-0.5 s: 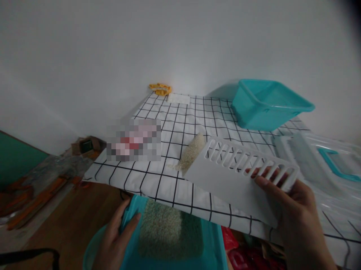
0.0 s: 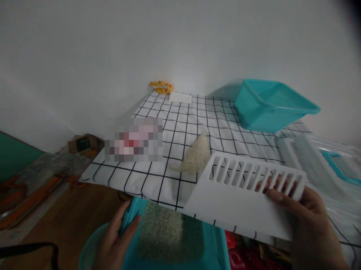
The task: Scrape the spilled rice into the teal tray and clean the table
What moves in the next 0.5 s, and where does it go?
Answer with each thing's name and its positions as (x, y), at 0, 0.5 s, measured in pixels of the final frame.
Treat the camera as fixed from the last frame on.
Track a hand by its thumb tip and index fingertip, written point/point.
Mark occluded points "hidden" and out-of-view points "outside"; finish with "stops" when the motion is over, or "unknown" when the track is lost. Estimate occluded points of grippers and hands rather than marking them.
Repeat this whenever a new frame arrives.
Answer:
white slotted plastic scraper: (248, 194) (245, 177)
right hand: (260, 183)/(261, 182) (257, 178)/(258, 173)

